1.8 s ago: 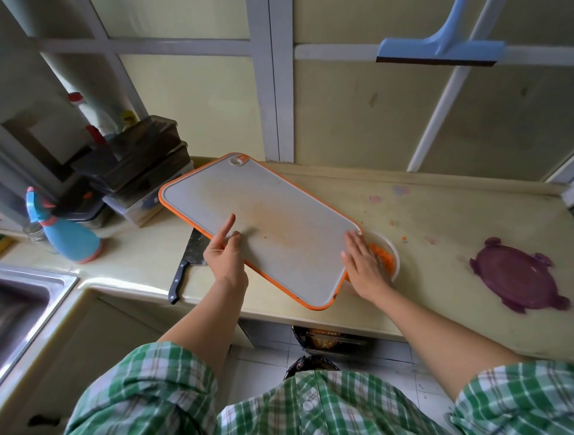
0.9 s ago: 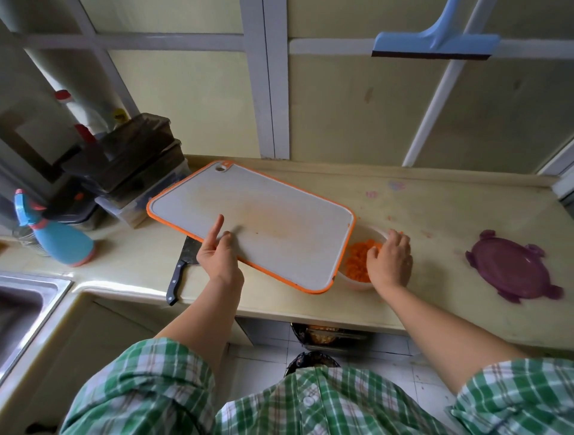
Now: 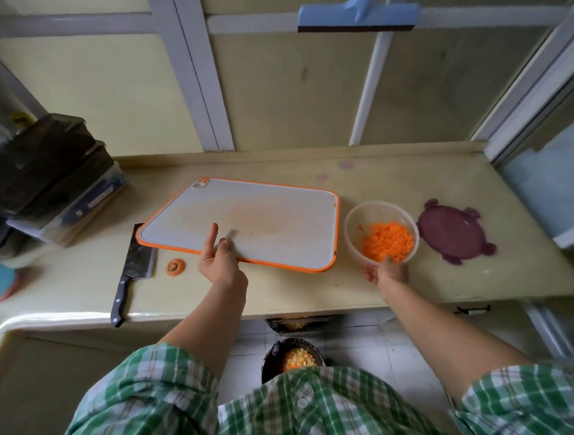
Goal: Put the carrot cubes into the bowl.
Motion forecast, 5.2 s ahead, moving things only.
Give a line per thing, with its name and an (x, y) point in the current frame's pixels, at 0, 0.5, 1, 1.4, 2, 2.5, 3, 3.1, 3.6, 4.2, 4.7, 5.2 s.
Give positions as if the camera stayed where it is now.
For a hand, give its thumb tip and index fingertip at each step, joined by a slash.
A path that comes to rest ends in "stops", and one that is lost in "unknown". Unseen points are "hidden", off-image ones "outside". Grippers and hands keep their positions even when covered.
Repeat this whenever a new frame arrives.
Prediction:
grey cutting board with orange rim: (247, 222) (263, 231) (259, 236) (263, 243) (266, 245) (258, 247) stops
clear plastic bowl of carrot cubes: (382, 235) (404, 239) (403, 239) (403, 239) (403, 239) (402, 240) (399, 226) (398, 225) (393, 233) stops
purple snap-on lid: (452, 232) (452, 232) (452, 232) (452, 232) (452, 232) (452, 232) (452, 232) (452, 232) (453, 248) (447, 179) (383, 235) (386, 238)
left hand: (229, 246)/(215, 229) (253, 251)/(240, 234) (249, 257)/(239, 242) (253, 263)/(250, 252) (269, 277)/(272, 282) (380, 246)/(365, 237) (368, 249)/(368, 249) (368, 241)/(362, 239) (365, 239)/(360, 236) (368, 239)/(359, 237) (364, 222)/(357, 233) (373, 227)/(356, 233)
right hand: (385, 259)/(381, 264) (401, 252)/(380, 265) (333, 257)/(344, 241) (328, 258)/(335, 239) (335, 261)/(335, 253) (423, 252)/(433, 251) (428, 227)/(427, 217) (432, 227)/(427, 224) (435, 267)/(439, 264) (487, 184)/(485, 184) (423, 221)/(419, 224) (424, 231)/(426, 230)

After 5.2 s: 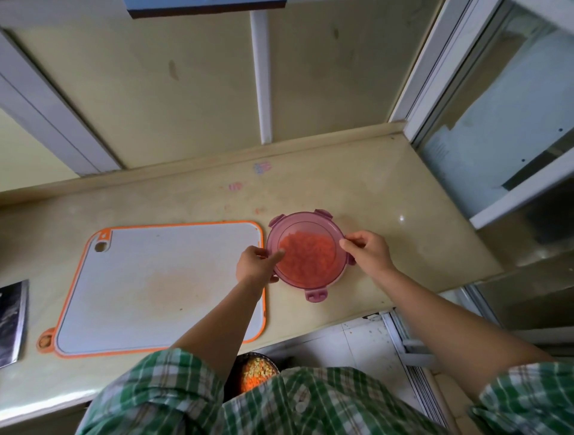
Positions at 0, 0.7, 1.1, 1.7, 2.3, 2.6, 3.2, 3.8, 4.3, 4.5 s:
left hand: (285, 248)/(270, 255) (276, 248)/(270, 255) (283, 243)/(273, 215) (333, 272)/(300, 221) (315, 276)/(292, 224) (317, 272)/(291, 220) (312, 262)/(272, 214) (314, 262)/(276, 217) (313, 260)/(279, 224) (313, 259)/(279, 225)
right hand: (340, 242)/(344, 239) (340, 242)/(344, 236) (340, 244)/(340, 236) (317, 248)/(315, 227) (313, 259)/(312, 229) (315, 252)/(312, 223) (311, 233)/(326, 211) (312, 232)/(324, 221) stops

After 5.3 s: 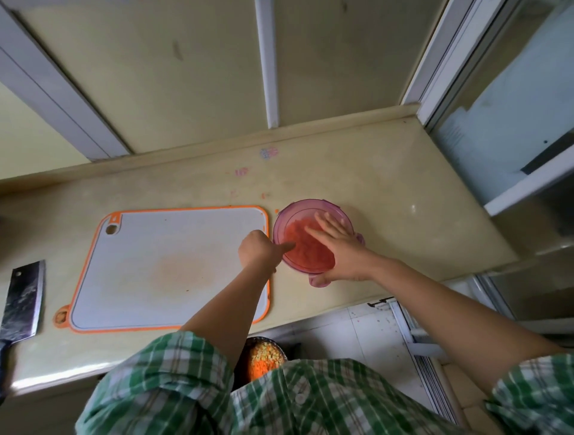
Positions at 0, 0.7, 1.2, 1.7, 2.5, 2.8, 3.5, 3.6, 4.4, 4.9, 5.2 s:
grey cutting board with orange rim: (174, 266) (174, 266) (174, 266) (174, 266) (174, 266) (174, 266) (174, 266) (174, 266) (177, 266) (193, 273) (196, 272)
clear plastic bowl of carrot cubes: (311, 239) (313, 239) (312, 238) (312, 238) (311, 238) (361, 211) (401, 200) stops
purple snap-on lid: (313, 236) (313, 236) (313, 236) (313, 235) (312, 236) (363, 207) (403, 194) stops
left hand: (291, 239)/(272, 254) (292, 241)/(275, 251) (292, 242)/(273, 250) (291, 243)/(276, 237) (293, 244)/(281, 241) (339, 213)/(326, 215) (329, 226)/(336, 226) (285, 239)/(296, 237) (104, 304)/(75, 297) (113, 306)/(92, 306) (89, 319)/(82, 315)
right hand: (310, 279)/(306, 222) (313, 283)/(305, 225) (309, 278)/(306, 228) (340, 237)/(359, 244) (333, 241)/(332, 241) (385, 222)/(385, 222) (377, 244)/(366, 243) (333, 246)/(327, 244) (255, 273)/(272, 269) (271, 266)/(285, 268) (276, 262)/(287, 262)

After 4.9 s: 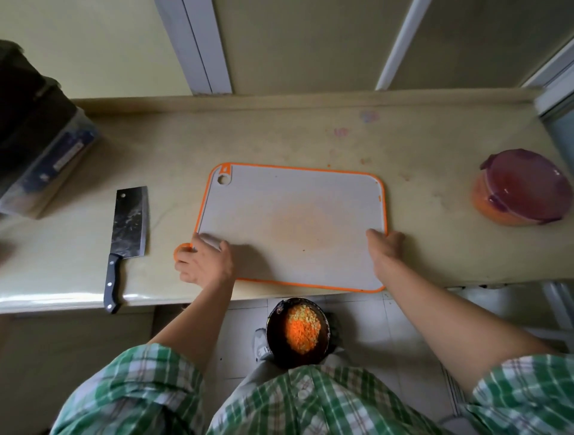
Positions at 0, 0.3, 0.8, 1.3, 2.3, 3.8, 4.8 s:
grey cutting board with orange rim: (291, 226) (287, 226) (288, 226) (243, 224) (237, 223) stops
round carrot top piece: (183, 251) (176, 250) (164, 249) (203, 241) (375, 214) stops
left hand: (218, 243)/(196, 239) (197, 250)/(186, 246) (162, 247)/(164, 244) (209, 235)/(207, 231) (295, 218)/(299, 215) (279, 245)/(268, 226) (241, 186)/(226, 171)
right hand: (370, 234)/(381, 239) (375, 231)/(381, 233) (380, 227)/(380, 238) (331, 231)/(328, 236) (374, 216)/(377, 208) (319, 242)/(307, 223) (314, 200)/(309, 186)

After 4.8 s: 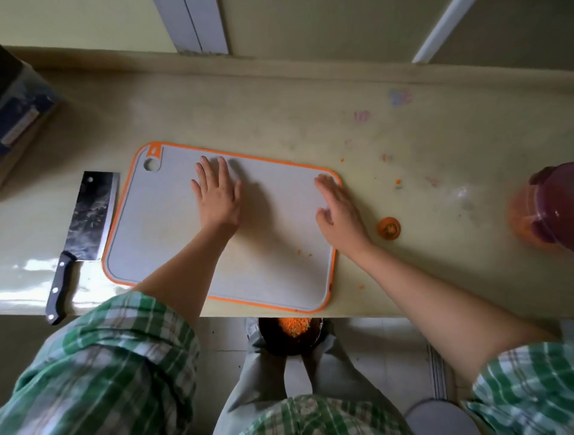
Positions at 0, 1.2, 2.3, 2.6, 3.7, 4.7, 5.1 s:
left hand: (234, 180)/(217, 159) (261, 257)/(276, 236) (263, 279)/(282, 255) (280, 307)/(296, 275) (242, 257)/(253, 239) (233, 242)/(230, 222) (231, 230)/(225, 211)
right hand: (320, 208)/(316, 187) (319, 249)/(301, 236) (330, 260)/(312, 243) (323, 290)/(306, 257) (308, 274)/(288, 265) (287, 218)/(268, 204) (277, 216)/(262, 214)

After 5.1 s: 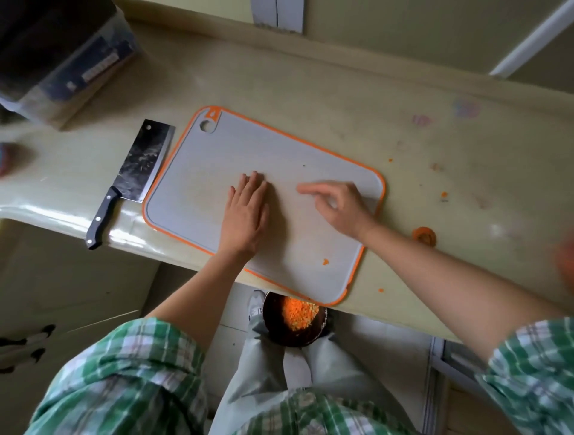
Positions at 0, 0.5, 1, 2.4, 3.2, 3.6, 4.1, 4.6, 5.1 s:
left hand: (267, 202)/(264, 183) (261, 196)/(257, 176) (295, 263)/(291, 236) (286, 307)/(303, 312) (284, 302)/(310, 307) (284, 300)/(310, 309) stops
right hand: (315, 198)/(300, 193) (323, 255)/(302, 249) (344, 273)/(323, 250) (347, 295)/(328, 262) (340, 316)/(319, 285) (335, 327)/(315, 291) (328, 301)/(318, 273) (326, 327)/(309, 310) (328, 325)/(313, 310)

